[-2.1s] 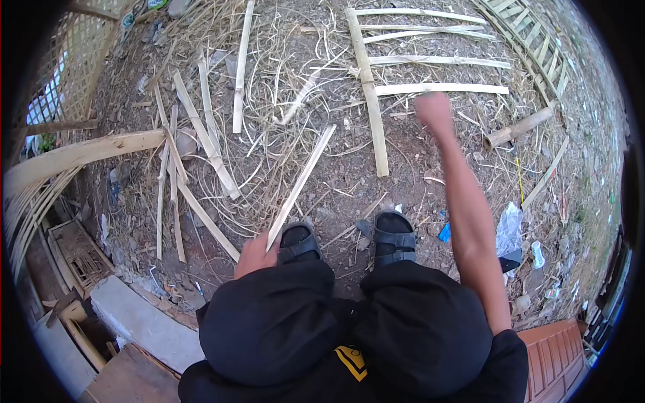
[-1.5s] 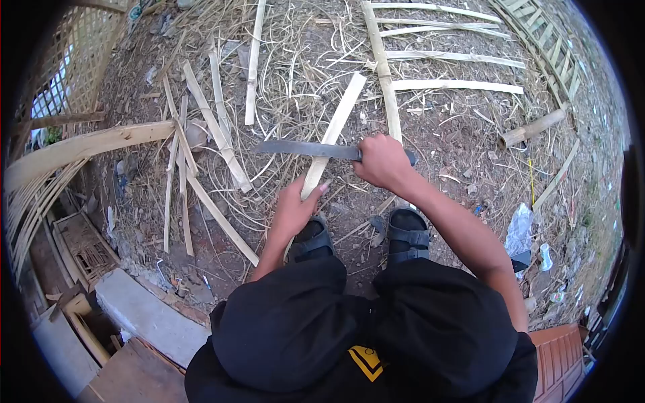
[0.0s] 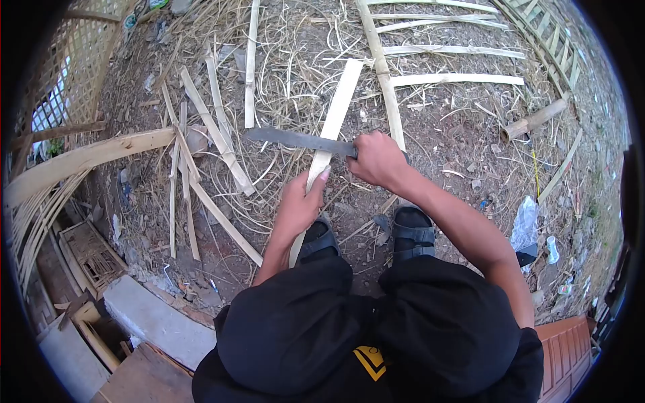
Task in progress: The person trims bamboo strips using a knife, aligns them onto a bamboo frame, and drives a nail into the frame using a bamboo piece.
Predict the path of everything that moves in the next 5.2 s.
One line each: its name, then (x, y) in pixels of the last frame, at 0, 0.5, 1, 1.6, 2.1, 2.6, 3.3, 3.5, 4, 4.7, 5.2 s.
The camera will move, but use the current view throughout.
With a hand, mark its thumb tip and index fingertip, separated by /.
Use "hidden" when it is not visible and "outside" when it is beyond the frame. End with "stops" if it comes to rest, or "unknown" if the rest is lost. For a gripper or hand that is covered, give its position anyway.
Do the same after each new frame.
flat bamboo strip: (326, 146) (327, 157) (302, 172) (346, 148) (330, 142) (322, 125) (317, 120) (310, 120) (325, 111) (316, 60) (258, 60)
large knife with black handle: (322, 145) (360, 127) (406, 78) (377, 113) (373, 92) (337, 109) (304, 125) (310, 122) (384, 104) (355, 44) (298, 44)
left hand: (325, 174)/(324, 185) (322, 196)/(323, 209) (296, 219)/(297, 228) (329, 194)/(319, 182) (321, 189)/(311, 176) (316, 171)/(307, 161) (312, 161)/(311, 159) (304, 163)/(308, 167) (311, 169)/(314, 164) (315, 138)/(276, 95) (175, 1)/outside
right hand: (357, 158)/(365, 156) (385, 134)/(392, 129) (416, 97)/(425, 106) (356, 115)/(367, 132) (357, 121)/(365, 137) (351, 151)/(355, 143) (334, 154)/(339, 148) (329, 149)/(339, 148) (367, 135)/(372, 150) (322, 121)/(336, 114) (316, 110)/(325, 91)

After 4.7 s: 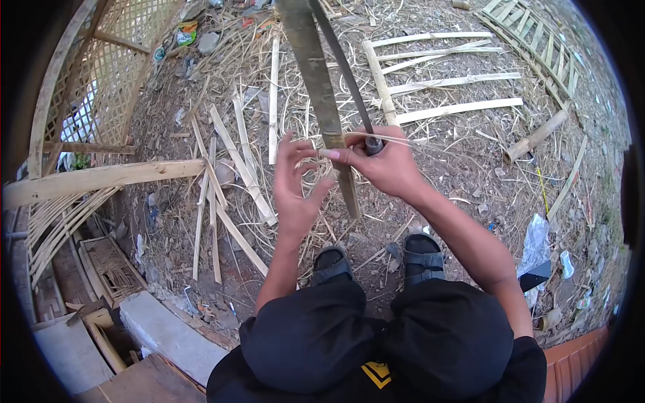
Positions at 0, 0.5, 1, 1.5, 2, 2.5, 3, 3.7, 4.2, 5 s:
flat bamboo strip: (324, 106) (279, 109) (274, 86) (277, 85) (275, 91) (271, 108) (257, 110) (251, 114) (253, 115) (264, 124)
large knife with black handle: (355, 91) (310, 94) (424, 79) (322, 107) (306, 101) (317, 124) (312, 114) (330, 104) (305, 124) (318, 141)
left hand: (326, 170)/(294, 135) (223, 67)/(193, 49) (223, 45)/(210, 31) (244, 54)/(220, 32) (235, 62)/(212, 41) (208, 82)/(193, 69) (198, 91)/(183, 79) (193, 99)/(180, 85) (191, 98)/(181, 85) (192, 113)/(183, 96)
right hand: (330, 156)/(343, 150) (325, 147)/(334, 131) (406, 112)/(406, 124) (338, 145)/(350, 152) (334, 146)/(343, 151) (341, 162)/(349, 166) (327, 149)/(342, 168) (334, 145)/(346, 160) (329, 161)/(342, 167) (334, 162)/(340, 166)

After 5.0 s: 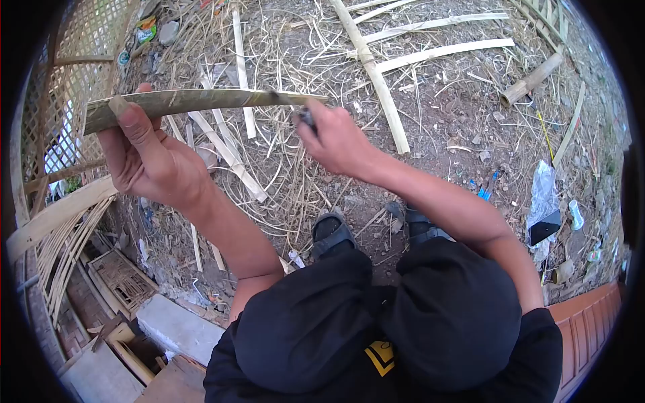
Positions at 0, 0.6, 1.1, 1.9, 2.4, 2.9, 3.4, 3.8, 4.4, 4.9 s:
flat bamboo strip: (207, 99) (215, 103) (187, 132) (161, 144) (170, 149) (302, 143) (357, 93) (354, 99) (343, 92) (338, 97)
large knife with black handle: (287, 104) (314, 104) (283, 128) (274, 115) (339, 81) (383, 57) (428, 32) (355, 103) (342, 113) (344, 113)
left hand: (123, 112)/(114, 97) (121, 120)/(115, 104) (54, 180)/(56, 154) unknown
right hand: (308, 124)/(318, 127) (330, 124)/(338, 128) (314, 148)/(324, 147) (323, 138)/(336, 140) (336, 65)/(323, 100) (358, 45)/(360, 54) (394, 24)/(400, 31) (381, 116)/(396, 121) (378, 121)/(386, 121) (376, 109)/(380, 106)

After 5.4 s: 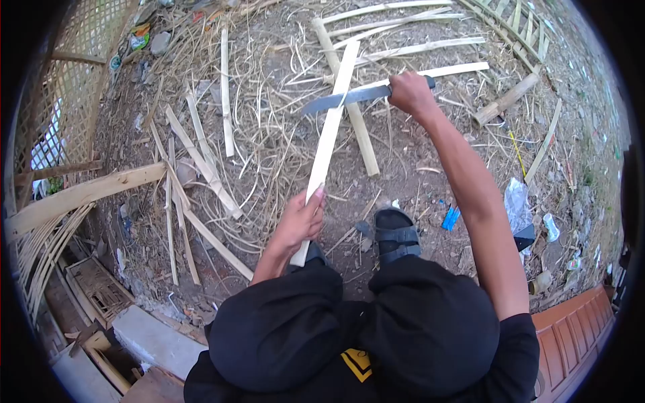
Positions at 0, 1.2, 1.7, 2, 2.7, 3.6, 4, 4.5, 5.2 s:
flat bamboo strip: (326, 149) (324, 135) (266, 171) (297, 146) (301, 146) (322, 123) (321, 109) (317, 127) (323, 135)
large knife with black handle: (368, 94) (339, 129) (477, 50) (336, 116) (445, 69) (331, 114) (307, 163) (383, 82) (330, 155)
left hand: (320, 195)/(321, 212) (310, 194)/(309, 204) (261, 252)/(264, 263) (286, 214)/(290, 228) (284, 235)/(286, 245) (312, 184)/(304, 183) (314, 169)/(307, 171) (311, 194)/(306, 200) (310, 196)/(300, 201)
right hand: (400, 87)/(401, 87) (369, 123)/(372, 123) (468, 66)/(476, 74) (365, 128)/(368, 130) (434, 80)/(441, 89) (346, 138)/(361, 150) (336, 175)/(342, 175) (392, 113)/(395, 116) (354, 159)/(359, 155)

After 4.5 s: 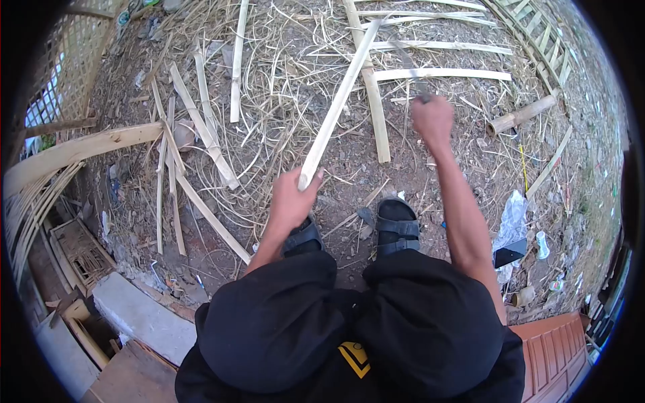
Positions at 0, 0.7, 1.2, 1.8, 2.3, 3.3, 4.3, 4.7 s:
flat bamboo strip: (338, 104) (342, 113) (338, 141) (246, 135) (346, 108) (314, 139) (347, 123) (338, 139)
large knife with black handle: (411, 71) (344, 135) (389, 108) (492, 79) (325, 138) (481, 86) (335, 135) (366, 131)
left hand: (320, 173)/(313, 179) (319, 175)/(307, 179) (307, 210)/(296, 211) (265, 218)/(260, 225) (316, 175)/(314, 176) (291, 206)/(288, 207) (312, 191)/(309, 200) (303, 204)/(300, 212)
right hand: (415, 103)/(417, 107) (368, 144)/(374, 140) (415, 117)/(421, 114) (479, 80)/(485, 93) (353, 153)/(361, 153) (464, 90)/(465, 98) (369, 147)/(373, 146) (390, 138)/(396, 135)

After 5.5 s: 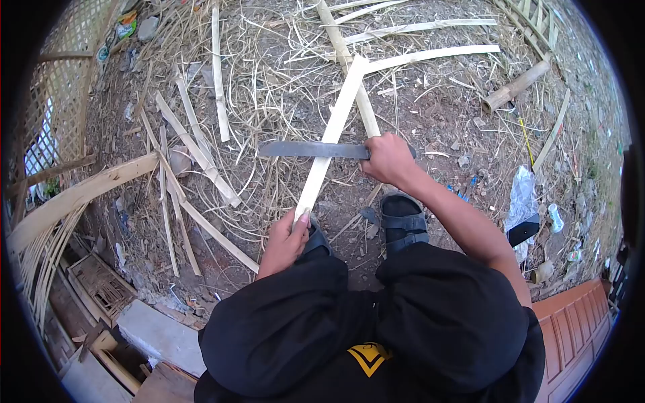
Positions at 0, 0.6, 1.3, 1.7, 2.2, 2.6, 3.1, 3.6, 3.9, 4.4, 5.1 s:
flat bamboo strip: (331, 139) (290, 173) (297, 121) (320, 132) (323, 106) (336, 113) (341, 117) (320, 140) (320, 123) (333, 120) (336, 116)
large knife with black handle: (336, 150) (487, 79) (346, 121) (345, 134) (322, 142) (348, 102) (360, 99) (443, 27) (336, 135) (340, 136) (351, 94)
left hand: (306, 216)/(308, 228) (274, 244)/(273, 251) (269, 160)/(226, 131) (338, 186)/(342, 189) (320, 188)/(322, 191) (323, 190)/(322, 190) (319, 204)/(317, 203) (299, 225)/(295, 219) (312, 207)/(317, 218) (319, 208)/(322, 216) (315, 207)/(315, 213)
right hand: (369, 155)/(375, 153) (479, 77)/(485, 85) (348, 172)/(363, 171) (340, 156)/(353, 166) (346, 147)/(354, 143) (375, 107)/(380, 105) (384, 108)/(390, 110) (456, 52)/(464, 61) (369, 147)/(374, 143) (367, 141)/(374, 138) (374, 106)/(382, 108)

